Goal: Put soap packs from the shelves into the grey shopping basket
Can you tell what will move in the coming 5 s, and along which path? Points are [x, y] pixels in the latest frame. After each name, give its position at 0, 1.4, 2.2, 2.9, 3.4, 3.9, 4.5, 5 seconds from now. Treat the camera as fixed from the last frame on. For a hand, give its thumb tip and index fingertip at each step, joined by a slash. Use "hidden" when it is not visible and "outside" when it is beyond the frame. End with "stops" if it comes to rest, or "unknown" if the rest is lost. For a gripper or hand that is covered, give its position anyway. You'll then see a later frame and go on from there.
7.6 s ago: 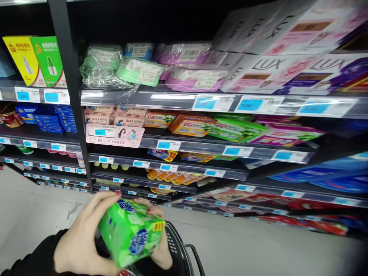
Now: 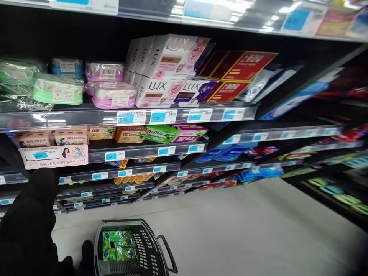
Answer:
green Chaoneng soap pack: hidden [75, 175] outside [89, 261] outside outside outside outside

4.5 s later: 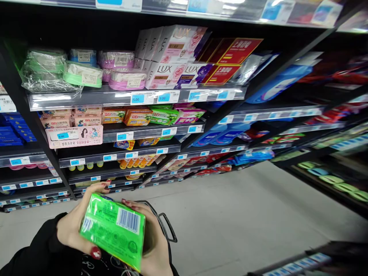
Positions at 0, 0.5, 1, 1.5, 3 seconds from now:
green Chaoneng soap pack: [113, 230] [102, 214] [125, 212] [131, 218] [98, 254]
right hand: [119, 247]/[130, 208] [101, 226]/[102, 193] [141, 215]/[132, 188] unknown

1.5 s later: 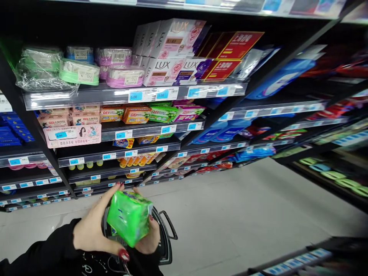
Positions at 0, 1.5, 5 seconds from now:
green Chaoneng soap pack: [129, 217] [98, 252] hidden
left hand: [127, 254]/[120, 185] [89, 247]/[101, 240] [113, 130]/[111, 125]

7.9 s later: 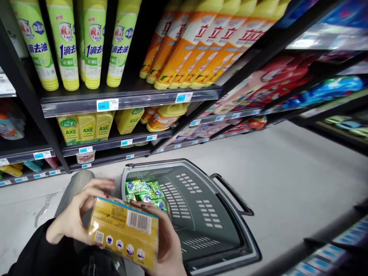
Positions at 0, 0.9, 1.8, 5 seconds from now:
yellow Diao soap pack: [124, 232] [133, 222] [152, 245] hidden
left hand: [100, 253]/[106, 198] [108, 227]/[108, 186] [109, 256]/[125, 200] unknown
right hand: [133, 253]/[142, 208] [132, 235]/[146, 203] [151, 254]/[167, 255] unknown

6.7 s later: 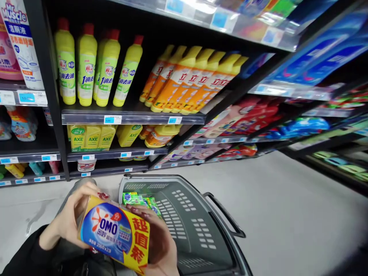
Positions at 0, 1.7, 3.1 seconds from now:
blue and yellow OMO soap pack: [115, 233] [139, 220] [124, 207]
left hand: [90, 258]/[100, 199] [122, 228]/[140, 210] [117, 192]/[118, 208]
right hand: [127, 262]/[141, 217] [161, 239]/[139, 191] [146, 210]/[139, 224]

